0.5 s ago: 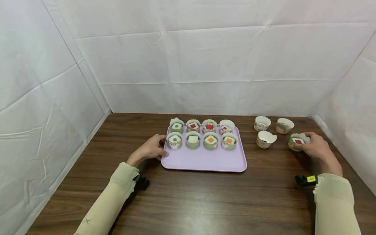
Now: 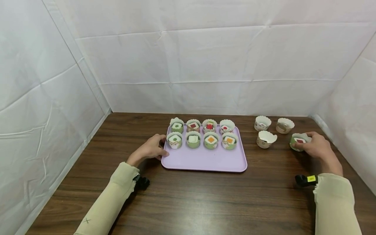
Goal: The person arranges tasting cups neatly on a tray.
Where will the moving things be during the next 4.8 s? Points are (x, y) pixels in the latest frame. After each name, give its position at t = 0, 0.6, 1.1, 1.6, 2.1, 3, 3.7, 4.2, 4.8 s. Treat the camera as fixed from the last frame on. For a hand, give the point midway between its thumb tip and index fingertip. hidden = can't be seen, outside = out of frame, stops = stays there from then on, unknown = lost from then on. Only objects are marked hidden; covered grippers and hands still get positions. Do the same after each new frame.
green paper cup with red-centered sushi: (300, 142) (301, 137) (298, 133) (294, 130) (286, 128) (261, 129) (248, 131) (234, 136) (221, 141)
right hand: (299, 138) (299, 133) (296, 130) (291, 126) (283, 126) (258, 127) (244, 130) (232, 134) (217, 140)

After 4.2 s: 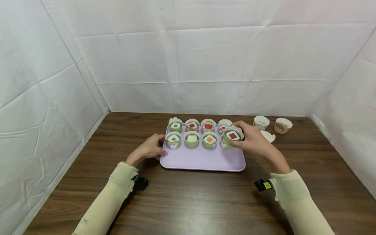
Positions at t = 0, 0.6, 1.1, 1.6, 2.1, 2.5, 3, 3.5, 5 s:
green paper cup with red-centered sushi: (233, 136) (219, 141) (204, 146) (186, 151) (174, 155) stops
right hand: (230, 134) (216, 140) (201, 145) (184, 149) (175, 151) (172, 152) (174, 153) (174, 153) (196, 145)

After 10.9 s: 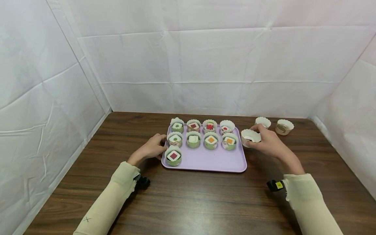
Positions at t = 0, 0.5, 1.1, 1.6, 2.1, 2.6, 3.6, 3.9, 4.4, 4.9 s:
cream paper cup with black-and-white sushi: (250, 138) (247, 139) (247, 138) (246, 136) (235, 140) (227, 142) (199, 149) (196, 153) stops
right hand: (248, 135) (244, 137) (244, 136) (242, 135) (234, 138) (224, 140) (197, 147) (195, 151) stops

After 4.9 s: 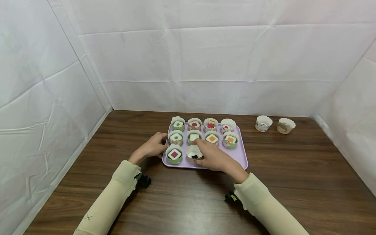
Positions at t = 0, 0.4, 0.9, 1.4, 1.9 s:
right hand: (194, 151) (194, 150) (195, 151) (199, 150) (208, 141)

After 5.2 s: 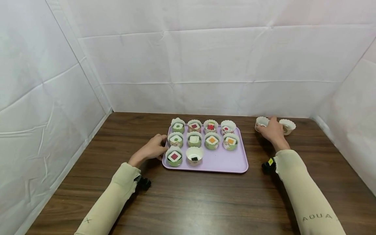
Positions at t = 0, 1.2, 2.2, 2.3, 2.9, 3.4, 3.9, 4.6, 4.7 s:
white paper cup with red-topped sushi: (262, 125) (255, 128) (244, 130) (242, 131) (233, 135) (225, 141) (223, 143) (216, 154) (216, 155)
right hand: (262, 122) (255, 126) (242, 128) (240, 129) (231, 134) (224, 141) (221, 143) (215, 153) (215, 154)

